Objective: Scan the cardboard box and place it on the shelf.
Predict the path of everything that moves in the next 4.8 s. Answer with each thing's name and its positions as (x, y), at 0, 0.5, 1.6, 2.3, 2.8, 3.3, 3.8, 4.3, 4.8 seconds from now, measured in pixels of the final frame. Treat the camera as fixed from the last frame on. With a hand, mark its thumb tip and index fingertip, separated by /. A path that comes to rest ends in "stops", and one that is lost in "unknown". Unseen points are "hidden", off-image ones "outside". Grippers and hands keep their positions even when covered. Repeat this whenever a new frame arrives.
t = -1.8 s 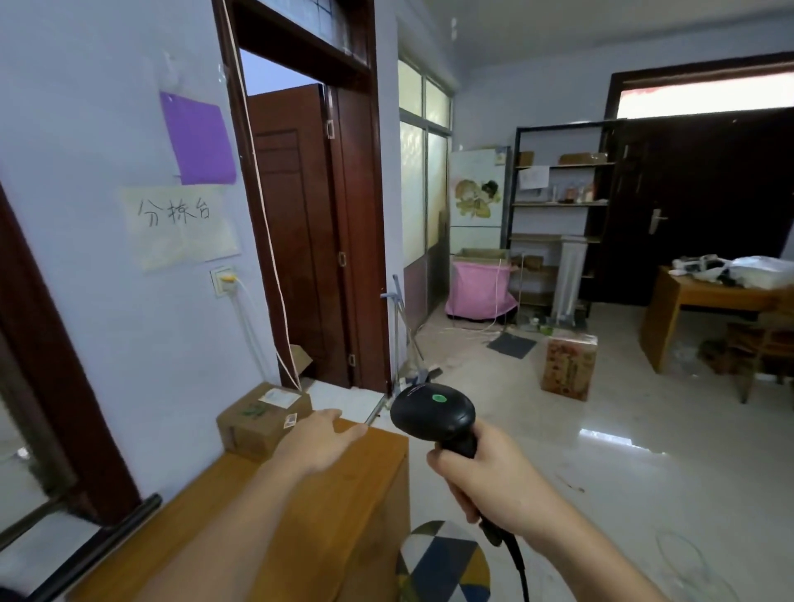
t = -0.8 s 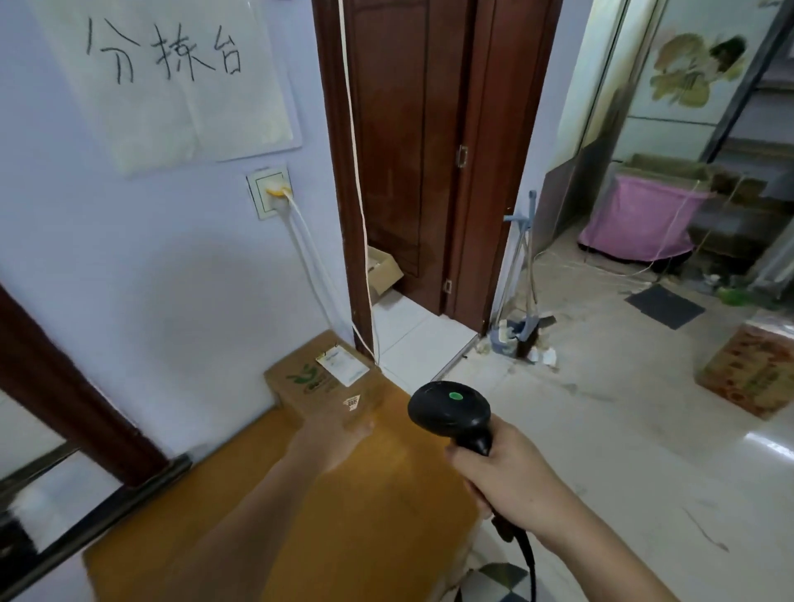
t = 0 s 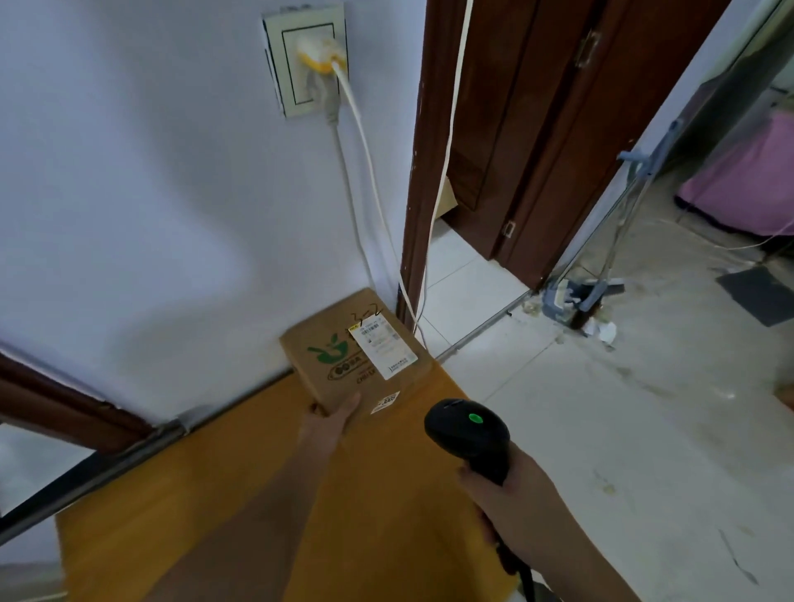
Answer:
cardboard box with green logo: (355, 355) (384, 374) (387, 385) (388, 378) (390, 375) (372, 408) (318, 466) outside hidden
black barcode scanner: (478, 447) (462, 388) (464, 407) (469, 407) (467, 407) (468, 443) (492, 581) hidden hidden
left hand: (364, 392)/(323, 404) (380, 439)/(334, 407) (392, 457)/(343, 419) (394, 455)/(340, 399) (397, 452)/(342, 399) (386, 494)/(322, 444) (340, 599)/(253, 547) outside unknown
right hand: (458, 476)/(464, 471) (443, 411)/(449, 408) (447, 431)/(450, 423) (453, 432)/(456, 434) (452, 435)/(457, 438) (454, 475)/(459, 478) outside unknown

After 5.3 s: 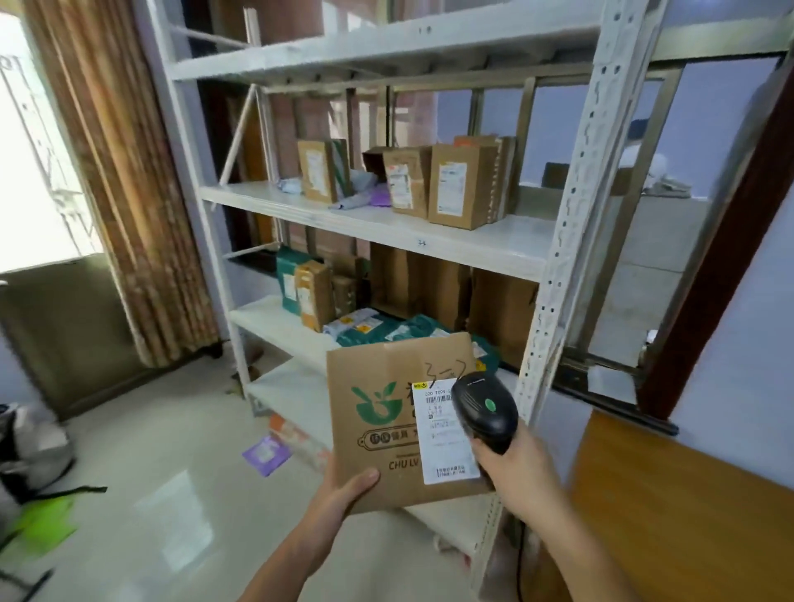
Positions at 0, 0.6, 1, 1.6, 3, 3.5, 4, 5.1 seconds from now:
cardboard box with green logo: (406, 422) (298, 329) (317, 271) (432, 215) (511, 197) (516, 195) stops
black barcode scanner: (488, 416) (361, 327) (372, 276) (480, 220) (519, 220) (506, 224) (507, 217) (511, 220)
left hand: (385, 479)/(371, 448) (279, 359)/(272, 355) (293, 294)/(295, 293) (393, 227)/(401, 222) (487, 212)/(473, 200) (495, 212)/(469, 204) (494, 217)/(473, 208) (479, 215)/(464, 213)
right hand: (468, 435)/(475, 418) (351, 348)/(353, 331) (364, 296)/(367, 277) (467, 245)/(464, 244) (505, 240)/(525, 208) (497, 241)/(510, 216) (494, 235)/(502, 214) (504, 237)/(501, 229)

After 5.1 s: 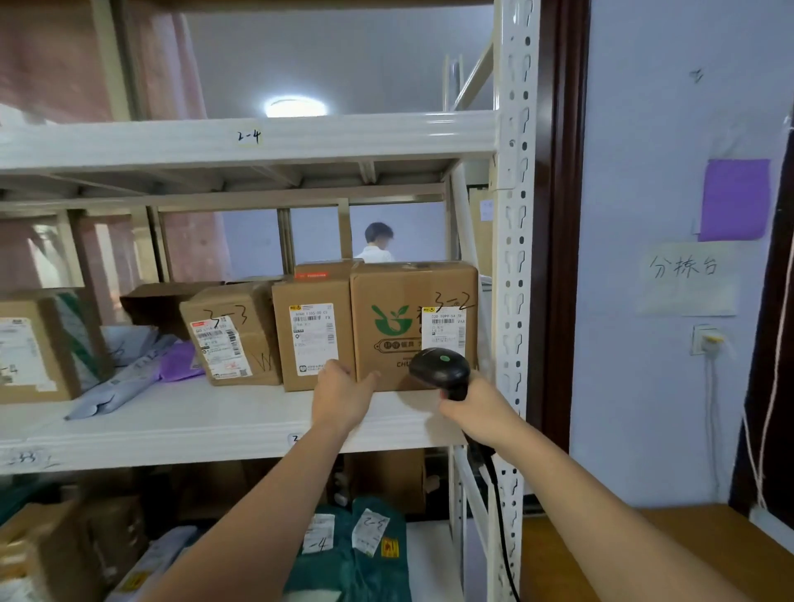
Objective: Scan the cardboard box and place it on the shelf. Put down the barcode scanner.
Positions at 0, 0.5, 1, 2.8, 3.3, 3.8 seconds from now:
black barcode scanner: (447, 377) (459, 427) (605, 601) (624, 598) outside outside
left hand: (377, 370)/(351, 371) (374, 420)/(372, 399) (460, 560)/(445, 517) outside/(579, 601) unknown
right hand: (444, 403)/(441, 395) (455, 462)/(454, 464) outside (610, 599)/(616, 589) outside outside

